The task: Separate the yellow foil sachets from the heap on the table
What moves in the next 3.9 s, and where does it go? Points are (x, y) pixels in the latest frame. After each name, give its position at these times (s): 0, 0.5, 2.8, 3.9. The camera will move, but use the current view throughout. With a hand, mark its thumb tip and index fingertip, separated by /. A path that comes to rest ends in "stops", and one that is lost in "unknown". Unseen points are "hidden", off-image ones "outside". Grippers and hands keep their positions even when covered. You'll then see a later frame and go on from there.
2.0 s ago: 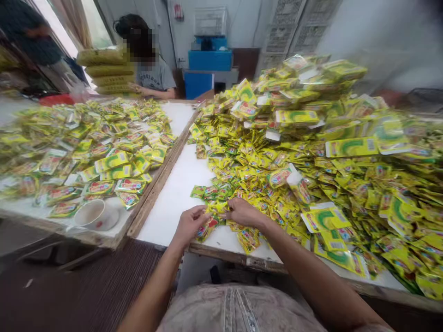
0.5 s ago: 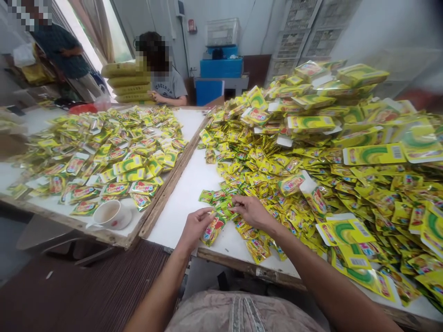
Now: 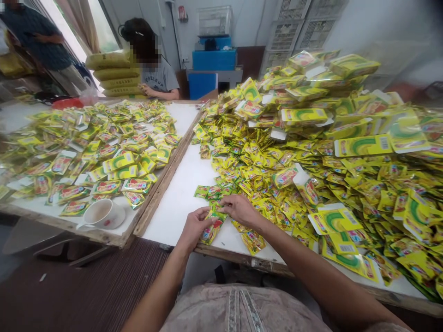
left hand: (219, 218)/(215, 209) (216, 218)/(213, 210) (217, 202)/(222, 195) (232, 204)/(230, 195)
right hand: (222, 209)/(222, 210) (219, 213)/(218, 207) (248, 196)/(240, 193) (238, 202)/(233, 194)

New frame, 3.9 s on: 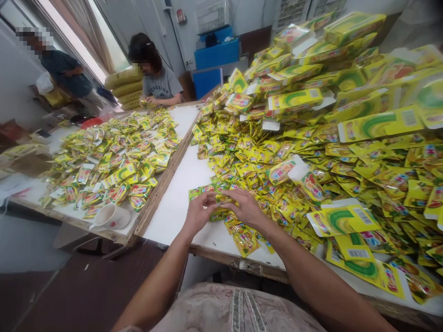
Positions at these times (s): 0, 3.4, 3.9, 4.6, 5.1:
yellow candy carton: (284, 171) (226, 199) (217, 206) hidden hidden
left hand: (218, 205)/(218, 196) (228, 208)/(225, 201) (223, 206)/(221, 202) (197, 183)/(194, 174) (220, 191)/(222, 190)

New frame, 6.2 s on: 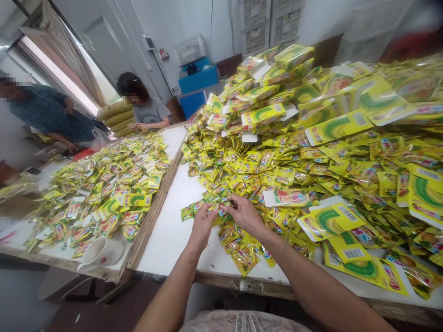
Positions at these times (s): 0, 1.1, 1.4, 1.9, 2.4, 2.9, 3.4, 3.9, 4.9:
yellow candy carton: (287, 197) (250, 170) (210, 197) (203, 217) (216, 223) (210, 222) (207, 227) hidden hidden
green and yellow foil sachets: (225, 207) (226, 210) (232, 200) (240, 195) (229, 208) (221, 210) hidden hidden hidden
left hand: (218, 208)/(217, 206) (257, 173)/(245, 157) (207, 198)/(205, 199) (208, 220)/(206, 216) (215, 221)/(217, 220) (213, 216)/(214, 212) (208, 217)/(208, 214) (152, 191)/(141, 188) unknown
right hand: (222, 205)/(224, 207) (219, 208)/(220, 206) (228, 198)/(226, 197) (230, 195)/(231, 191) (222, 209)/(221, 206) (221, 208)/(221, 211) (213, 219)/(211, 210) (220, 214)/(223, 214) (218, 212)/(218, 208)

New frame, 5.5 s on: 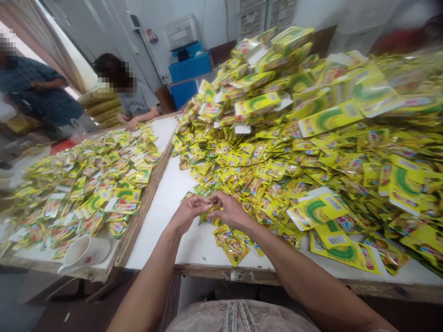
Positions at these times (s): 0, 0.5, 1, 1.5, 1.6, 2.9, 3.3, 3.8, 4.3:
yellow candy carton: (318, 210) (321, 210) (262, 173) (199, 209) (200, 209) (204, 214) (202, 214) (205, 218) hidden
green and yellow foil sachets: (211, 207) (218, 200) (225, 193) (231, 185) (225, 194) (216, 197) (211, 199) hidden hidden
left hand: (212, 207)/(209, 203) (320, 202)/(304, 192) (268, 173)/(258, 154) (197, 210)/(193, 204) (198, 210)/(195, 203) (204, 211)/(201, 203) (202, 212)/(199, 204) (207, 213)/(205, 206) unknown

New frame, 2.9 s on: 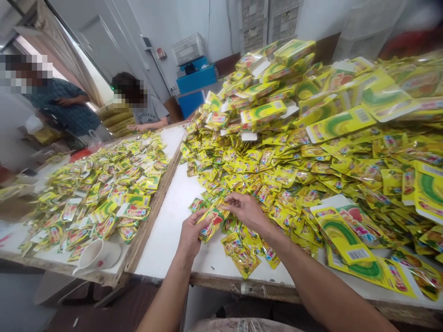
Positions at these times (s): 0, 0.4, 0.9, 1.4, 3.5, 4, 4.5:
green and yellow foil sachets: hidden hidden hidden (216, 205) hidden hidden (236, 198)
right hand: (222, 205)/(223, 203) (218, 209)/(220, 207) (215, 216)/(213, 204) (224, 213)/(226, 214) unknown

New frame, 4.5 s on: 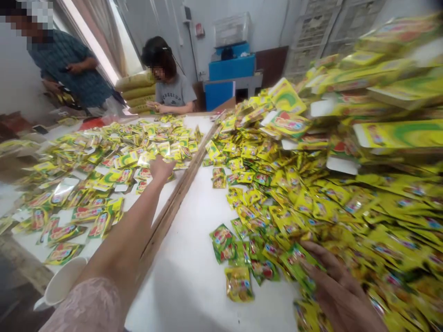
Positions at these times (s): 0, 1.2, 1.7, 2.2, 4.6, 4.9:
yellow candy carton: outside outside outside hidden (335, 231) (234, 299)
green and yellow foil sachets: (302, 266) (300, 287) (278, 295) (269, 276) hidden (318, 270)
left hand: (176, 162)/(163, 159) (246, 290)/(229, 282) (280, 296)/(265, 288) outside (353, 260)/(339, 235) (244, 288)/(236, 275)
right hand: (305, 267)/(302, 249) (299, 293)/(306, 284) (276, 290)/(282, 290) (284, 292)/(272, 267) unknown

